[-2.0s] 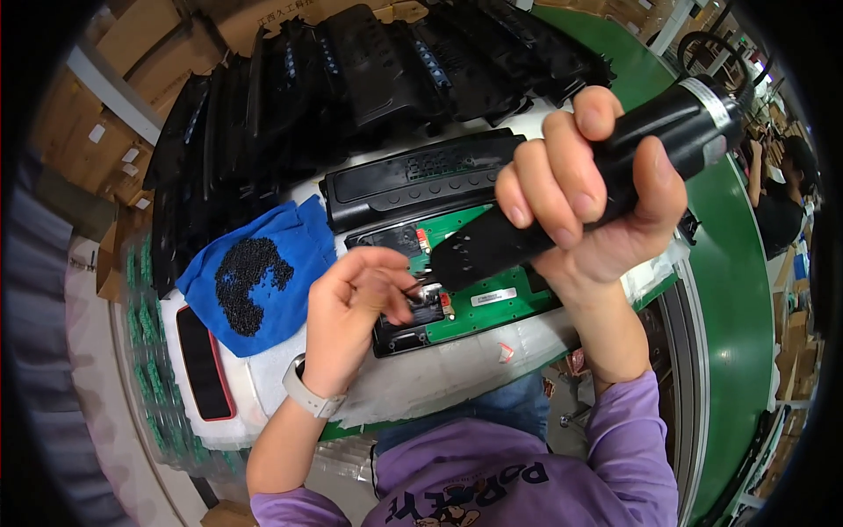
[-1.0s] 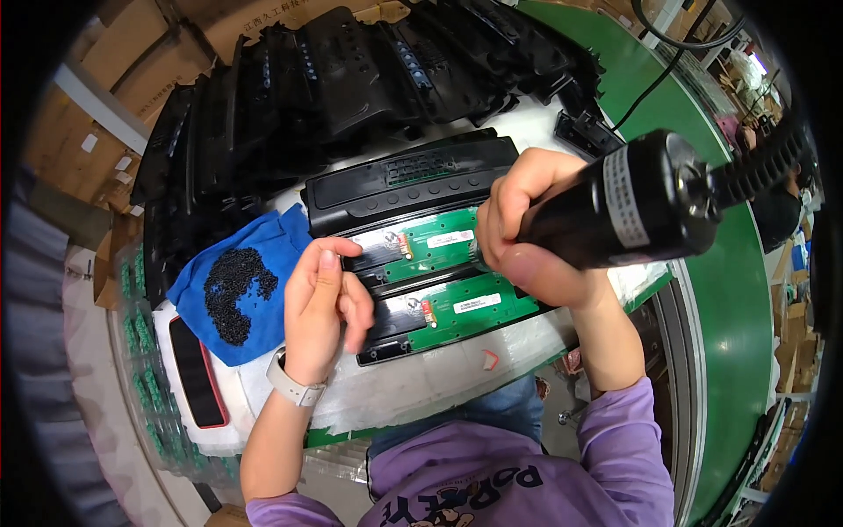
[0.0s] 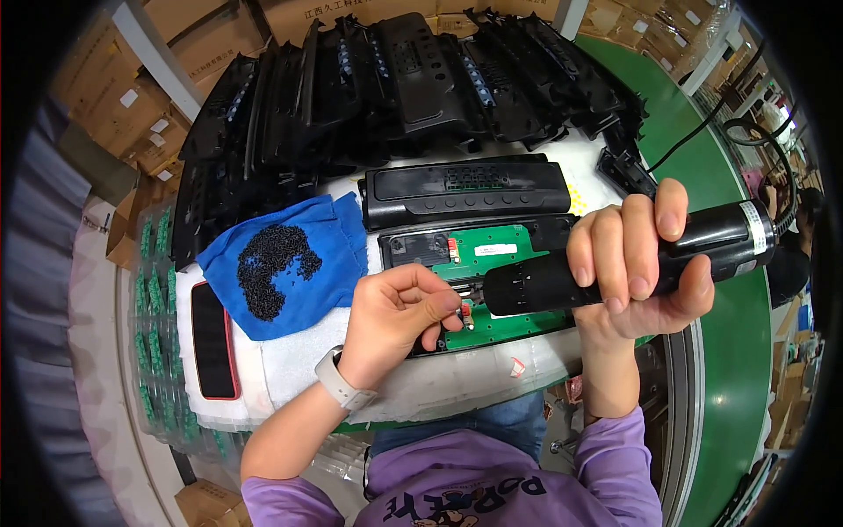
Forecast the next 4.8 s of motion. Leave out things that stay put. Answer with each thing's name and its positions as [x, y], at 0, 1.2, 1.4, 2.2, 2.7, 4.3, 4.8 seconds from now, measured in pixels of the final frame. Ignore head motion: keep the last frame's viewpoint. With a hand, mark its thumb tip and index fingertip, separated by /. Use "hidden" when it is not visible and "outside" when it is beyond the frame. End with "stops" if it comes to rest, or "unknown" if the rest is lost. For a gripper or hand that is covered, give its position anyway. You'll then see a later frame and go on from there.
black electric screwdriver: [630, 261] [668, 190] [671, 196] [681, 213] [715, 254] [677, 262] [679, 260]
black plastic housing with green circuit board: [481, 248] [489, 249] [489, 251] [490, 250] [497, 202] [463, 177] [463, 177]
left hand: [455, 293]/[455, 299] [434, 287]/[445, 273] [435, 289]/[446, 275] [443, 287]/[444, 278] [433, 233]/[434, 227] [306, 252]/[296, 253] [275, 241]/[271, 249]
right hand: [718, 273]/[678, 218] [630, 194]/[622, 189] [629, 199]/[625, 193] [636, 225]/[632, 203] [767, 280]/[759, 251] [742, 304]/[721, 249] [723, 308]/[699, 250]

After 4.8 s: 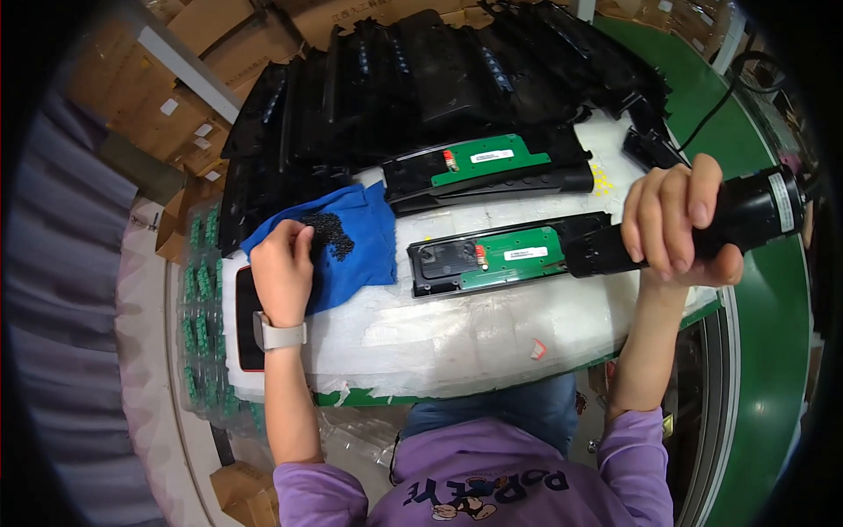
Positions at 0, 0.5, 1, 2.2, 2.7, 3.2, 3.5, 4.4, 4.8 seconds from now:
black electric screwdriver: [685, 227] [677, 208] [630, 226] [562, 124] [509, 131] [613, 173] [613, 186] [620, 165] [601, 161]
left hand: [311, 228]/[308, 235] [440, 230]/[450, 241] [455, 258]/[467, 253] [434, 250]/[440, 248] [442, 251]/[448, 257] [444, 252]/[449, 262] [447, 258]/[456, 268] [429, 248]/[436, 256] [440, 250]/[447, 257]
right hand: [739, 282]/[706, 214] [758, 242]/[698, 158] [724, 265]/[675, 188] [508, 134]/[506, 123] [437, 183]/[456, 177] [654, 145]/[610, 121] [673, 153]/[629, 118] [610, 173]/[576, 145] [519, 204]/[529, 179]

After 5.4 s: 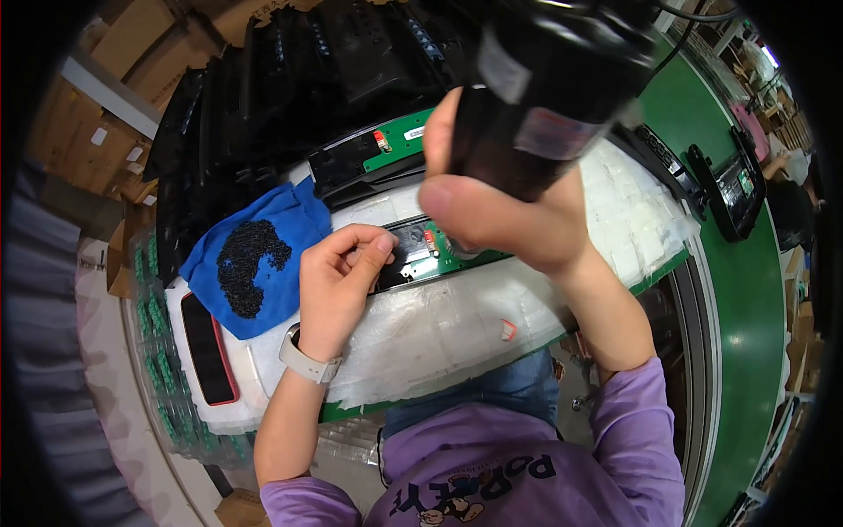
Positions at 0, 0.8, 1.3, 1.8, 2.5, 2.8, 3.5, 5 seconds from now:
black electric screwdriver: [527, 112] [588, 168] [583, 174] [571, 171] [509, 216] [459, 231] [596, 178] [600, 231]
left hand: [384, 236]/[393, 246] [393, 263]/[402, 261] [401, 277]/[404, 267] [396, 270]/[405, 265] [351, 227]/[373, 222] [375, 229]/[392, 243] [403, 259]/[403, 263] [393, 247]/[403, 233]
right hand: [427, 194]/[445, 179] [688, 148]/[604, 96] [681, 156]/[602, 107] [646, 108]/[589, 84] [389, 291]/[402, 249] [370, 310]/[374, 275] [675, 146]/[615, 101] [488, 288]/[506, 241]

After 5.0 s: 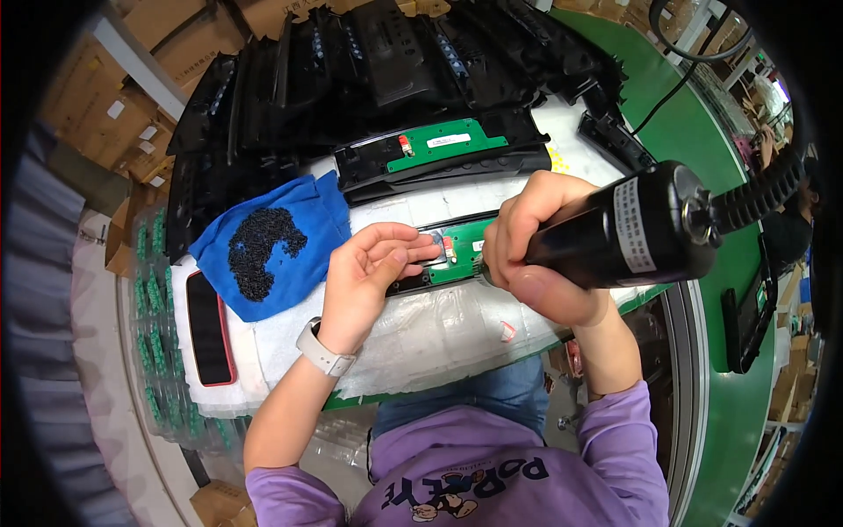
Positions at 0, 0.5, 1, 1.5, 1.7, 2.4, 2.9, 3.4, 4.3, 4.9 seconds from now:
black electric screwdriver: [599, 235] [601, 207] [594, 211] [591, 207] [598, 208] [583, 194] [583, 203] [571, 179] [547, 119] [608, 171]
left hand: [407, 244]/[417, 232] [410, 247]/[417, 244] [441, 265]/[440, 268] [428, 262]/[432, 271] [424, 260]/[427, 264] [423, 258]/[430, 273] [430, 272]/[433, 279] [418, 269]/[411, 243] [279, 206]/[283, 211] [398, 245]/[410, 237]
right hand: [501, 277]/[518, 239] [698, 192]/[641, 146] [686, 179]/[649, 153] [669, 171]/[620, 143] [681, 170]/[635, 138] [657, 155]/[618, 125] [655, 157]/[611, 130] [612, 114]/[575, 113] [489, 141]/[500, 134] [663, 150]/[620, 112]

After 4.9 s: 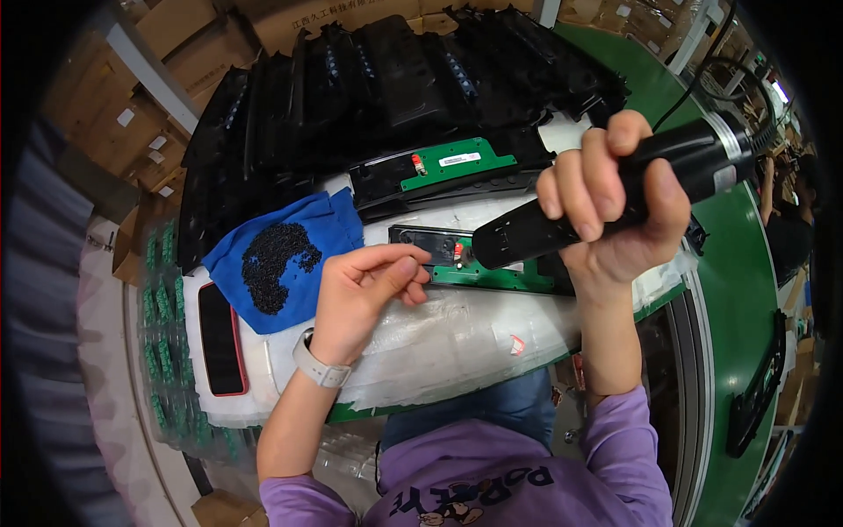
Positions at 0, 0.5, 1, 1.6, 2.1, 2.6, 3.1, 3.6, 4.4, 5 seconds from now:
black electric screwdriver: [613, 191] [599, 205] [637, 167] [620, 158] [591, 155] [644, 178] [618, 220] [605, 209] [635, 196] [651, 218]
black plastic housing with green circuit board: [485, 267] [478, 266] [492, 261] [500, 259] [497, 263] [493, 267] stops
left hand: [413, 261]/[424, 254] [437, 291]/[439, 276] [419, 283]/[419, 261] [409, 258]/[415, 247] [420, 268]/[426, 256] [422, 281]/[424, 269] [436, 284]/[441, 266] [446, 284]/[453, 276] [421, 261]/[431, 258] [419, 265]/[422, 254]
right hand: [663, 169]/[623, 135] [649, 194]/[613, 157] [620, 157]/[596, 143] [564, 170]/[565, 169] [538, 181]/[543, 171] [614, 185]/[587, 154] [678, 215]/[633, 174] [646, 162]/[622, 151] [559, 223]/[568, 204] [621, 240]/[607, 199]

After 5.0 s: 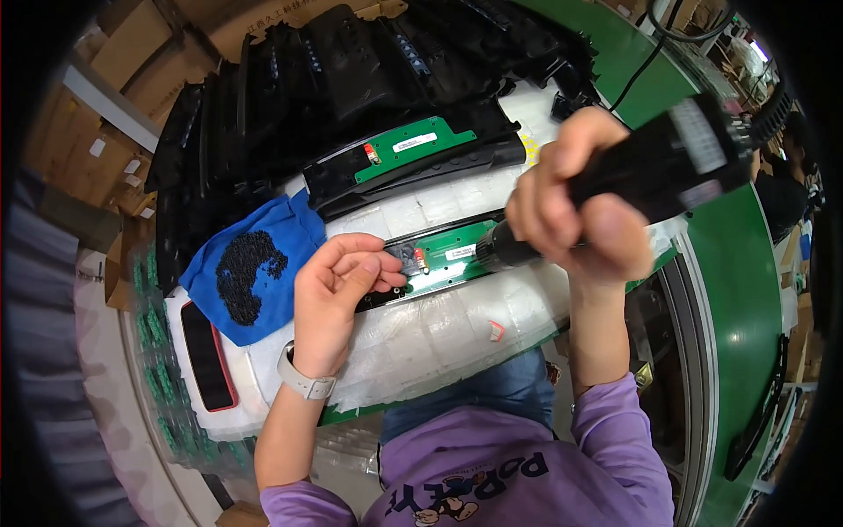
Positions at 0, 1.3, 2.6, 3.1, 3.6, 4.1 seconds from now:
black electric screwdriver: [619, 182] [646, 215] [614, 231] [593, 228] [654, 179] [659, 174]
left hand: [378, 260]/[381, 248] [285, 266]/[265, 249] [416, 295]/[422, 282] [425, 308]/[426, 296] [444, 320]/[420, 260] [428, 303]/[430, 275]
right hand: [584, 212]/[563, 165] [653, 241]/[627, 180] [678, 239]/[636, 194] [640, 204]/[607, 174] [650, 181]/[613, 153] [608, 194]/[596, 169]

